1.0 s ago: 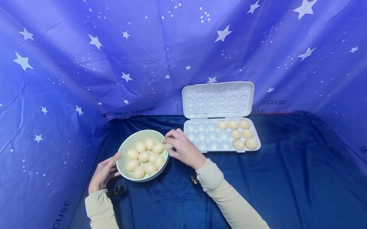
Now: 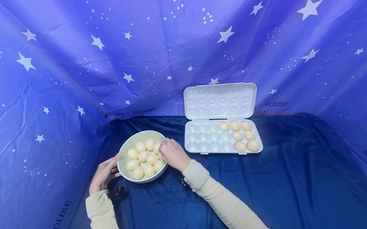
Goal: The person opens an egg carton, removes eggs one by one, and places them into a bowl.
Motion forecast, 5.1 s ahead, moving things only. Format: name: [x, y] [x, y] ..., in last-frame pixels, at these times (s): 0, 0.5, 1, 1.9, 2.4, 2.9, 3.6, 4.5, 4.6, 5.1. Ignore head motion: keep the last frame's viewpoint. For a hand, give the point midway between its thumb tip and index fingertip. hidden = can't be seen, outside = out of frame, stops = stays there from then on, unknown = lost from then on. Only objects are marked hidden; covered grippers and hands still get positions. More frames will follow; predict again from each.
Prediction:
beige egg: [224, 127] [224, 127] [224, 127] [224, 127] [223, 127] [223, 127] [221, 121] [196, 129] [189, 132] [168, 145]
right hand: [166, 153] [176, 140] [203, 131] [222, 125] [227, 128] [227, 128] [225, 118] [197, 129] [191, 132] [169, 145]

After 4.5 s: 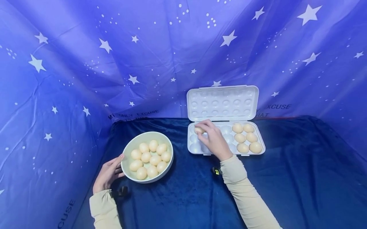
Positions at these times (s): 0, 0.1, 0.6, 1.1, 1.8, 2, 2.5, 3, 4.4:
beige egg: [199, 130] [192, 133] [171, 145] [164, 151] [167, 152] stops
beige egg: [240, 137] [240, 137] [240, 137] [240, 137] [240, 137] [240, 137] [240, 137] hidden [238, 130]
right hand: [200, 130] [194, 133] [172, 145] [166, 152] [169, 152] [175, 150] [208, 141] [236, 134] [243, 131]

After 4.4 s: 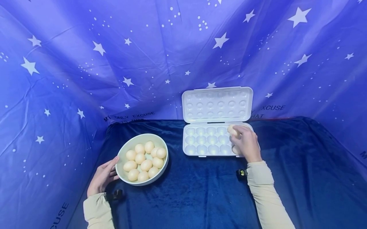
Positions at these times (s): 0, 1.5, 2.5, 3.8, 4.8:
beige egg: [233, 131] [172, 142] [153, 159] stops
right hand: [238, 132] [175, 142] [161, 161] [206, 147] [238, 146]

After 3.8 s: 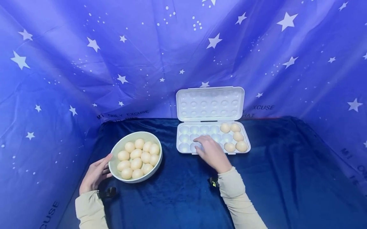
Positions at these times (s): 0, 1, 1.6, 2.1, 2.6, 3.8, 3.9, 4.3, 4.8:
beige egg: [230, 147] [230, 147] [227, 145] [225, 142] [215, 139] [165, 149] [160, 153] [154, 155] [152, 159]
right hand: [199, 144] [230, 144] [231, 142] [228, 138] [216, 135] [164, 148] [160, 151] [154, 156] [151, 162]

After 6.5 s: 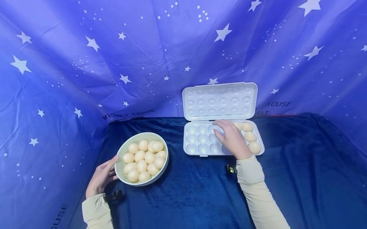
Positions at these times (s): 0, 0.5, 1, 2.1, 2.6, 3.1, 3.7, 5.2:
beige egg: [237, 126] [235, 126] [234, 127] [234, 126] [231, 123] [217, 120] [187, 127] [160, 151]
right hand: [218, 127] [231, 126] [238, 129] [238, 124] [235, 121] [221, 120] [191, 126] [162, 153]

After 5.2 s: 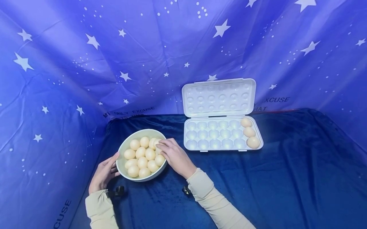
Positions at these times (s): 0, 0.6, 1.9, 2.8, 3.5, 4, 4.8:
beige egg: [249, 132] [249, 132] [249, 132] hidden [248, 131] [246, 127] [226, 124]
right hand: [162, 149] [163, 148] [210, 134] [243, 128] [250, 130] [250, 126] [229, 124]

